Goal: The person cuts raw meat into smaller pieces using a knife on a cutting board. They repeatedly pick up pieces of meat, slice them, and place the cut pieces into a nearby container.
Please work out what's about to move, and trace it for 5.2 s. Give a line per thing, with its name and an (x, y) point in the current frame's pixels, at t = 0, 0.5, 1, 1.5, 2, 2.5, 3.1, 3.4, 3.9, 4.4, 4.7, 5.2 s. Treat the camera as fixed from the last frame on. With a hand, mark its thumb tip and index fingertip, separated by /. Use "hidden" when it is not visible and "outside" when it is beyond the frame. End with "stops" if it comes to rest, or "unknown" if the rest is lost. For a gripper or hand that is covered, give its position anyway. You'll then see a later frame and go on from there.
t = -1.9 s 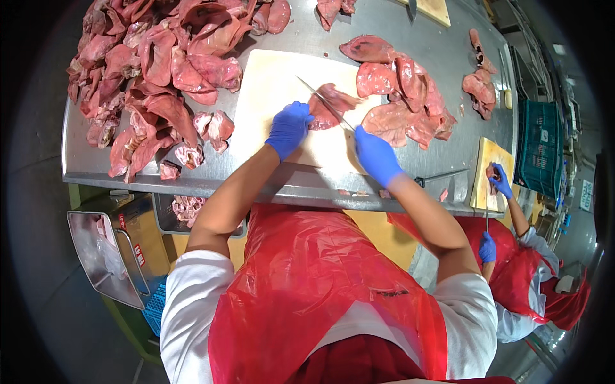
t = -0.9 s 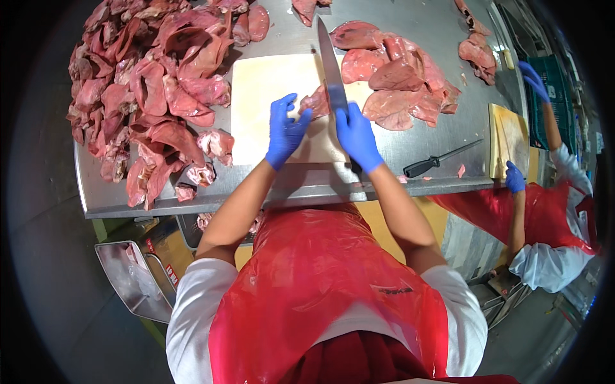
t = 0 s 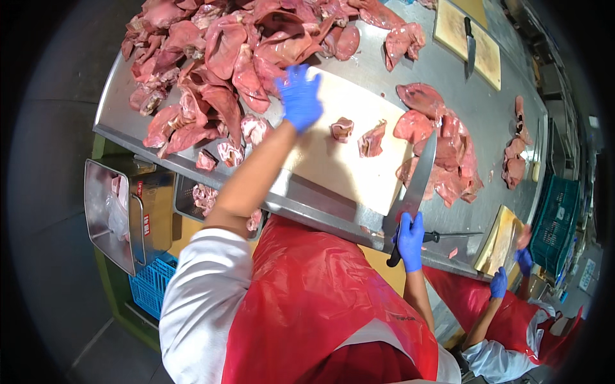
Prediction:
large chef's knife with black handle: (415, 192) (325, 118) (375, 137) (367, 142) (399, 211) (376, 158) (366, 173) (391, 223) (340, 99) (361, 108) (374, 145) (433, 161)
pink raw meat piece: (273, 76) (293, 66) (353, 137) (374, 141) (356, 148) (364, 157) (372, 134) (383, 115) (275, 166) (268, 170) hidden hidden
pink raw meat piece: (249, 84) (249, 84) (249, 84) (249, 84) (249, 84) (249, 84) (249, 84) (249, 84) (249, 84) (249, 70) (248, 63) (371, 149)
left hand: (314, 99)/(317, 80) (296, 87)/(300, 46) (343, 145)/(342, 129) (352, 136)/(348, 133) (357, 147)/(363, 132) (355, 161)/(359, 149) (371, 141)/(367, 120) (389, 119)/(385, 98) (283, 171)/(278, 155) (275, 72)/(238, 59) (260, 67)/(229, 62) (366, 132)/(371, 129)
right hand: (401, 213)/(401, 216) (332, 123)/(328, 127) (374, 163)/(378, 160) (368, 172)/(370, 169) (389, 224)/(391, 224) (370, 179)/(377, 181) (362, 189)/(368, 189) (391, 242)/(391, 238) (337, 112)/(340, 109) (354, 122)/(357, 118) (371, 162)/(371, 160) (419, 177)/(419, 171)

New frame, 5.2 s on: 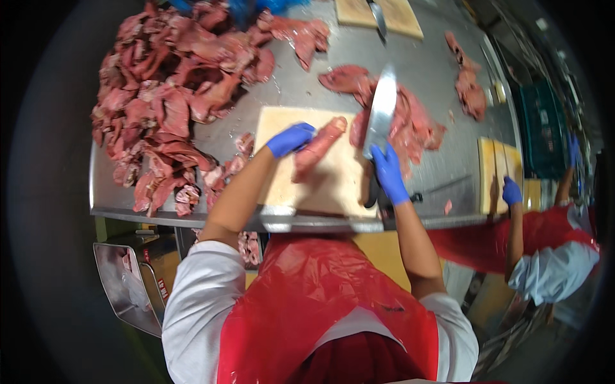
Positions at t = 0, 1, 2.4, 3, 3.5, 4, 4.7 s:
large chef's knife with black handle: (378, 130) (331, 162) (330, 154) (321, 161) (318, 163) (309, 167) (370, 212)
pink raw meat piece: (320, 146) (314, 139) (301, 145) (309, 149) (307, 145) (303, 162) (322, 158)
left hand: (308, 132)/(313, 128) (297, 155)/(290, 152) (292, 144)/(287, 131) (300, 147)/(299, 137) (295, 142)/(294, 132) (299, 168)/(297, 161) (318, 146)/(318, 140)
right hand: (370, 150)/(370, 145) (340, 176)/(344, 170) (333, 166)/(334, 164) (324, 177)/(331, 173) (324, 182)/(330, 182) (319, 187)/(324, 182) (381, 229)/(381, 227)

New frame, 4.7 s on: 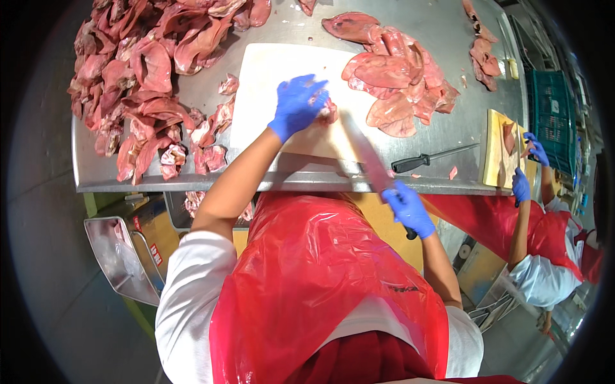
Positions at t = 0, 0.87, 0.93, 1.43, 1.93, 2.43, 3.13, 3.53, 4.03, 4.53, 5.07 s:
large chef's knife with black handle: (374, 171) (278, 93) (294, 92) (369, 103) (325, 74) (362, 117) (346, 109) (338, 141) (341, 131) (376, 169) (339, 105)
pink raw meat piece: hidden (203, 86) (216, 76) (320, 112) (321, 118) (322, 124) (322, 91) (334, 99) (329, 91) (339, 85) (307, 91)
pink raw meat piece: hidden hidden hidden (299, 72) (275, 64) (228, 59) stops
left hand: (320, 96)/(319, 89) (175, 88)/(177, 78) (191, 79)/(192, 71) (285, 95)/(275, 71) (260, 61)/(259, 64) (322, 111)/(322, 94) (309, 104)/(310, 95) (311, 117)/(311, 111) (311, 113)/(309, 108) (352, 56)/(338, 36) (301, 97)/(287, 81)
right hand: (385, 191)/(385, 188) (269, 111)/(266, 106) (291, 110)/(288, 102) (361, 116)/(358, 106) (324, 89)/(327, 96) (353, 124)/(350, 123) (349, 133)/(354, 132) (342, 171)/(347, 162) (345, 150)/(348, 145) (379, 191)/(383, 187) (342, 123)/(346, 119)

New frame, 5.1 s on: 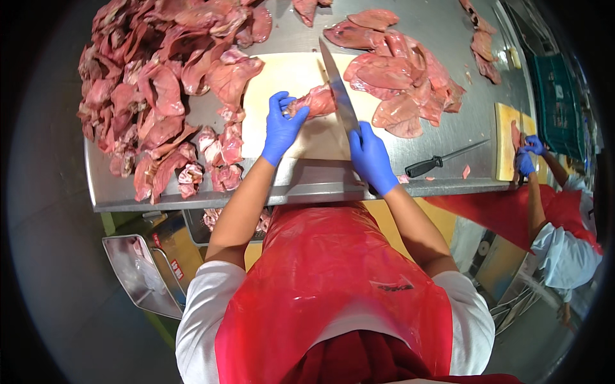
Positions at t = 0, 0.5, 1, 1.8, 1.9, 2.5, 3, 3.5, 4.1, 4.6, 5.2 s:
large chef's knife with black handle: (347, 113) (341, 131) (397, 156) (386, 101) (396, 106) (351, 89) (345, 114) (400, 184) (345, 101) (335, 99) (409, 147)
pink raw meat piece: (233, 78) (233, 78) (233, 78) (304, 73) (313, 77) (327, 94) (343, 103) (351, 104) (318, 103) (323, 102) (290, 124)
flat pink meat slice: hidden hidden hidden hidden hidden hidden hidden (327, 60) (276, 78) stops
left hand: (308, 109)/(293, 94) (311, 115)/(306, 110) (338, 101)/(333, 82) (296, 67)/(298, 63) (305, 71)/(310, 67) (320, 116)/(319, 106) (334, 130)/(331, 125) (353, 83)/(362, 70) (311, 110)/(305, 100) (314, 106)/(313, 100) (323, 126)/(325, 117)
right hand: (351, 131)/(355, 127) (347, 148)/(353, 144) (392, 175)/(393, 170) (379, 111)/(377, 114) (388, 115)/(387, 118) (350, 113)/(354, 111) (350, 142)/(353, 138) (399, 204)/(403, 206) (350, 122)/(355, 122) (341, 120)/(345, 116) (409, 164)/(409, 166)

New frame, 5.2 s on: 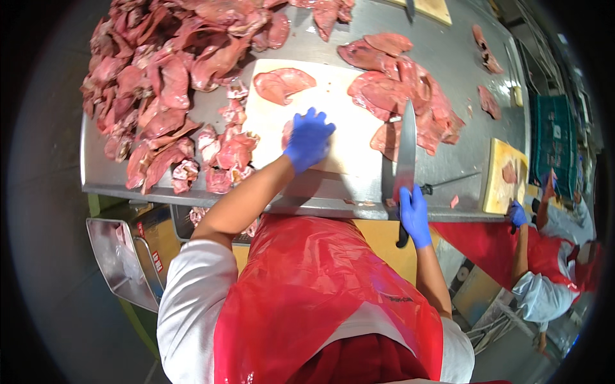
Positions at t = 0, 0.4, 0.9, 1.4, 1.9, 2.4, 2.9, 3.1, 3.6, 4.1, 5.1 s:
large chef's knife with black handle: (405, 173) (296, 111) (413, 154) (351, 139) (383, 152) (379, 145) (353, 185) (347, 131) (350, 142) (391, 160) (336, 119)
pink raw meat piece: (293, 135) (256, 145) (256, 145) (256, 145) hidden hidden hidden hidden hidden hidden hidden
flat pink meat slice: (283, 84) (283, 84) (381, 81) (390, 78) stops
pink raw meat piece: (217, 62) (217, 62) (217, 62) (223, 55) (307, 44) (353, 130) (354, 134) (349, 122) (350, 118) (337, 132) (331, 117)
left hand: (325, 142)/(327, 133) (246, 96)/(238, 89) (397, 88)/(384, 72) (225, 67)/(219, 52) (299, 27)/(295, 34) (333, 144)/(332, 121) (332, 149)/(333, 144) (337, 144)/(331, 142) (340, 120)/(326, 120) (320, 139)/(327, 127) (318, 119)/(316, 113)
right hand: (402, 189)/(402, 191) (295, 119)/(295, 118) (404, 164)/(401, 162) (348, 162)/(349, 167) (376, 167)/(375, 172) (377, 162)/(379, 165) (352, 209)/(354, 205) (348, 155)/(351, 151) (350, 154)/(355, 151) (387, 175)/(386, 177) (333, 131)/(340, 128)

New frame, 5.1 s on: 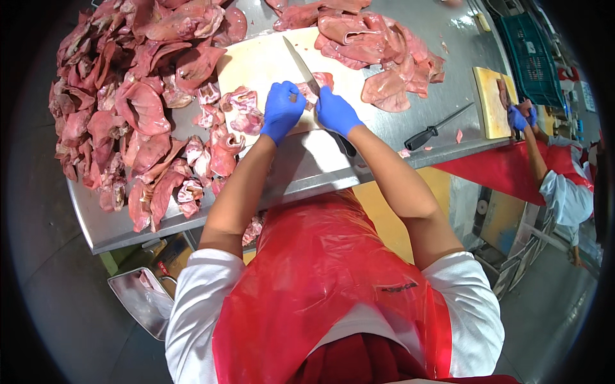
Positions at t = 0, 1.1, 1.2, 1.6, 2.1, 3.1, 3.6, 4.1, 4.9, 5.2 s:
large chef's knife with black handle: (316, 91) (329, 81) (340, 86) (342, 40) (374, 38) (328, 97) (329, 94) (401, 144) (362, 146) (345, 119)
large cream cutting board: (292, 85) (292, 85) (292, 85) (323, 117) (334, 111) stops
pink raw meat piece: hidden hidden hidden hidden (195, 70) (322, 90) (327, 89) (352, 86) (349, 114) (334, 92)
flat pink meat slice: hidden hidden hidden hidden hidden hidden (315, 97) (257, 55) stops
left hand: (299, 97)/(296, 92) (264, 73)/(231, 54) (265, 80)/(235, 54) (278, 108)/(247, 78) (204, 78)/(194, 68) (312, 116)/(310, 104) (324, 120)/(321, 113) (334, 74)/(345, 53) (332, 118)/(327, 113) (316, 93)/(306, 90)
right hand: (318, 103)/(323, 99) (333, 94)/(334, 94) (343, 99)/(342, 98) (341, 50)/(340, 51) (378, 52)/(377, 50) (343, 118)/(346, 113) (345, 119)/(346, 113) (405, 162)/(406, 162) (370, 166)/(373, 161) (353, 136)/(355, 131)

